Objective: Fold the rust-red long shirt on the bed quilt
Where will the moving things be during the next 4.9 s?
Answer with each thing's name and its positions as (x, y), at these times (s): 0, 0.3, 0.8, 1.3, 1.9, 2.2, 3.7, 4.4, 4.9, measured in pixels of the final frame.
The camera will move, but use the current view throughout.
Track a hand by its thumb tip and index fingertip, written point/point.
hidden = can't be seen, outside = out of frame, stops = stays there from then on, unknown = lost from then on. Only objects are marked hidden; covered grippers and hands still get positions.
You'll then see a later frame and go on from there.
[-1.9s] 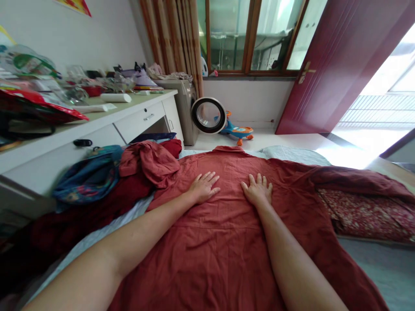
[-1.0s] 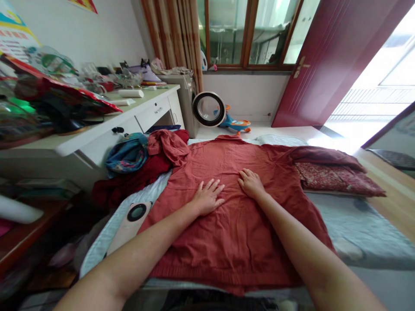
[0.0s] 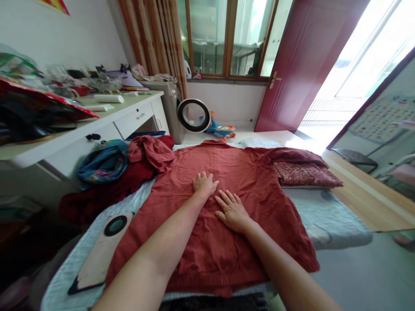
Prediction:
left hand: (218, 180)/(212, 176) (218, 188)/(212, 179) (186, 191)/(179, 181) (218, 220)/(216, 203) (218, 223)/(222, 211) (227, 228)/(225, 212) (236, 242)/(235, 219) (236, 243)/(235, 220) (201, 213)/(206, 207)
right hand: (215, 213)/(215, 197) (227, 202)/(222, 199) (234, 200)/(240, 188) (221, 214)/(223, 198) (240, 219)/(246, 203) (236, 228)/(239, 211) (312, 240)/(309, 235) (288, 190)/(289, 191) (215, 193)/(217, 185)

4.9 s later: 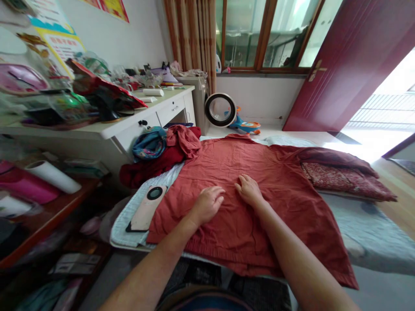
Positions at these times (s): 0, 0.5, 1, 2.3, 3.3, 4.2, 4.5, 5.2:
left hand: (222, 197)/(227, 193) (186, 178)/(184, 179) (189, 179)/(190, 177) unknown
right hand: (236, 183)/(238, 177) (237, 185)/(239, 178) (237, 185)/(239, 178) (241, 183)/(242, 177) (248, 184)/(252, 174) (295, 175)/(302, 172) (304, 170)/(303, 171) (269, 203)/(266, 198)

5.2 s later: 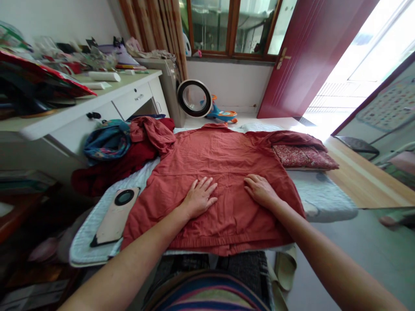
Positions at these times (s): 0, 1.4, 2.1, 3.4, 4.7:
rust-red long shirt: (219, 171) (221, 178) (222, 179) (220, 181) (222, 176)
left hand: (216, 198)/(217, 185) (222, 246)/(226, 237) (217, 240)/(223, 242) (225, 257)/(225, 251) (225, 249)/(232, 242)
right hand: (246, 187)/(244, 183) (248, 235)/(242, 235) (245, 241)/(239, 246) (227, 250)/(227, 253) (308, 232)/(301, 213)

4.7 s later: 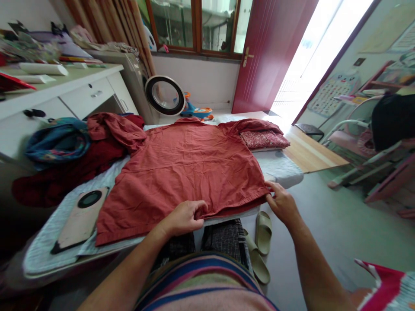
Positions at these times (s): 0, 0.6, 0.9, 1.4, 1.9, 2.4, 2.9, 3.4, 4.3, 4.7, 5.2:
rust-red long shirt: (193, 162) (192, 161) (192, 160) (189, 162) (187, 164) (184, 161) (184, 163) (182, 164) (185, 161) (186, 161) (188, 165)
left hand: (200, 222)/(207, 216) (200, 219)/(204, 215) (201, 224)/(204, 221) (203, 217)/(202, 222) (138, 202)/(136, 194) (117, 199)/(110, 188) (116, 204)/(110, 188) (118, 202)/(118, 188) (162, 195)/(162, 182) (159, 192)/(162, 182) (186, 137)/(188, 135)
right hand: (266, 194)/(262, 182) (276, 194)/(268, 192) (271, 194)/(265, 193) (204, 199)/(201, 188) (198, 197)/(199, 184) (192, 199)/(192, 185) (192, 199)/(193, 185) (191, 202)/(193, 185) (181, 168)/(184, 157) (194, 153)/(198, 154) (184, 153)/(183, 148)

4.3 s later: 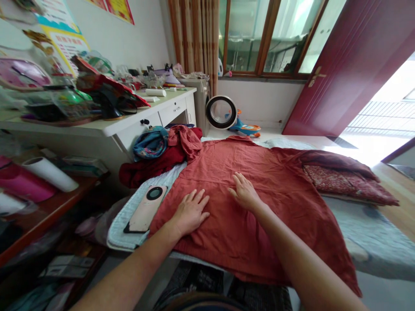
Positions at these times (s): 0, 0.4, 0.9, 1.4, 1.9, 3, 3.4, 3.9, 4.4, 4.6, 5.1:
left hand: (207, 213)/(209, 197) (206, 209)/(210, 198) (238, 156)/(241, 154) (240, 164)/(239, 159) (239, 163)/(239, 157) (235, 163)/(235, 156) (238, 165)/(243, 164) (245, 168)/(241, 160) (248, 170)/(241, 160) (247, 170)/(241, 160) (245, 166)/(241, 160)
right hand: (230, 189)/(233, 177) (244, 176)/(247, 177) (233, 172)/(233, 166) (242, 170)/(246, 165) (251, 164)/(251, 161) (243, 163)/(236, 162) (255, 163)/(257, 159) (249, 162)/(252, 158) (248, 159)/(250, 154) (243, 158)/(243, 153) (249, 157)/(249, 152)

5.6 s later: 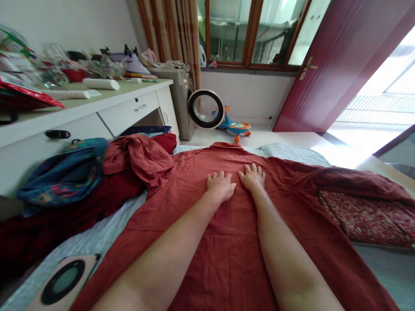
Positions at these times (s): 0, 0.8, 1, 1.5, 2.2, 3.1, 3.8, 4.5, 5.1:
left hand: (235, 185)/(230, 177) (206, 157)/(200, 153) (216, 159)/(212, 153) (219, 166)/(216, 159) (235, 183)/(230, 172) unknown

